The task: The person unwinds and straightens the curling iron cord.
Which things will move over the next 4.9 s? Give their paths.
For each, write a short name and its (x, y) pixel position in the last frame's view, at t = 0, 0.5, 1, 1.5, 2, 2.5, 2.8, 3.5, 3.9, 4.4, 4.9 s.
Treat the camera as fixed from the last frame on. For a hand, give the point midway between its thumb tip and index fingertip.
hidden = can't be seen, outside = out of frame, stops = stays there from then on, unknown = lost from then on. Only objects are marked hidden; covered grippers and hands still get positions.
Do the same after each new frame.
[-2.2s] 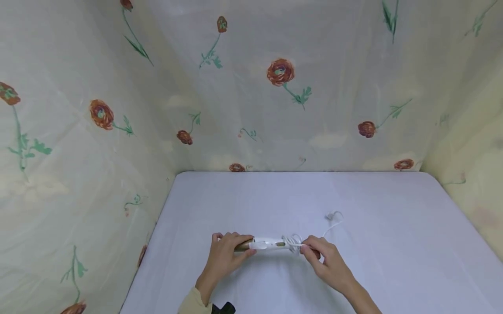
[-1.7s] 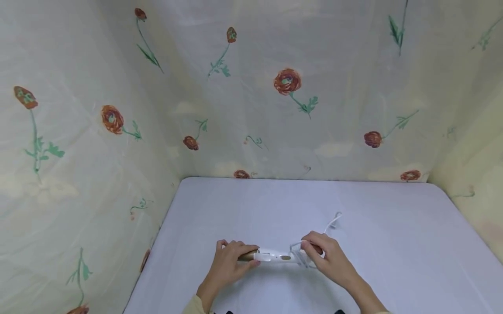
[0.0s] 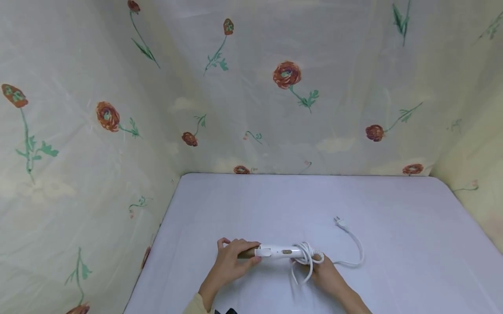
white and gold curling iron with cord: (273, 251) (272, 248) (272, 245) (271, 241) (268, 239) (269, 253) (275, 267) (275, 252) (271, 241) (262, 232) (267, 240)
left hand: (270, 245) (269, 242) (269, 239) (269, 237) (267, 236) (266, 245) (272, 255) (273, 243) (268, 235) (262, 231) (265, 236)
right hand: (303, 253) (308, 251) (298, 261) (295, 264) (295, 265) (298, 244) (305, 233) (298, 249) (290, 255) (290, 266) (298, 265)

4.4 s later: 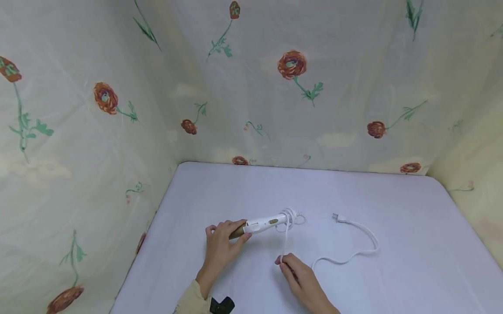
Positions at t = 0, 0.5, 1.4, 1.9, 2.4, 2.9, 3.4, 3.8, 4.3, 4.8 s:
white and gold curling iron with cord: (260, 224) (264, 231) (270, 254) (269, 241) (268, 234) (260, 224) (262, 231) (265, 241) (268, 247) (269, 251)
left hand: (259, 222) (262, 227) (268, 244) (267, 234) (265, 228) (259, 221) (260, 226) (262, 233) (265, 237) (266, 240)
right hand: (287, 257) (294, 257) (306, 235) (297, 244) (289, 244) (285, 254) (293, 245) (302, 233) (305, 225) (303, 225)

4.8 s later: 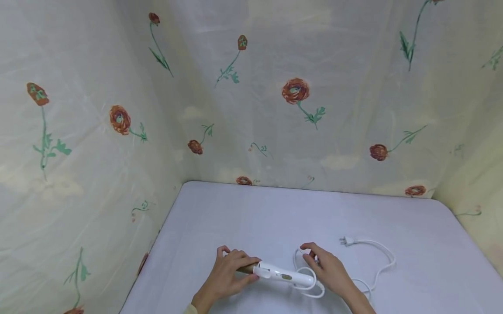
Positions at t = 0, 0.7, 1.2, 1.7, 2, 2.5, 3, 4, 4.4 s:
white and gold curling iron with cord: (273, 273) (273, 263) (269, 251) (272, 252) (270, 251) (271, 248) (273, 248) (271, 245) (274, 263)
left hand: (270, 261) (269, 253) (266, 244) (269, 245) (268, 244) (269, 243) (270, 242) (268, 241) (272, 253)
right hand: (308, 246) (299, 258) (287, 267) (287, 256) (290, 252) (295, 251) (285, 254) (292, 265) (301, 271)

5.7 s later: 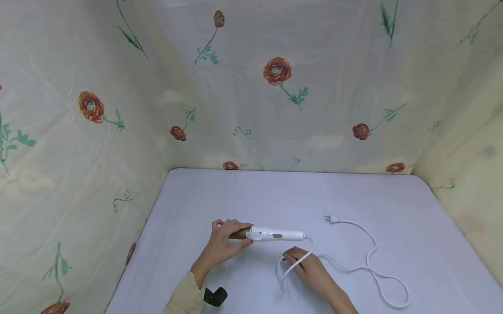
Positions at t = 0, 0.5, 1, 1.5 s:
right hand: (291, 250) (294, 263) (301, 261) unknown

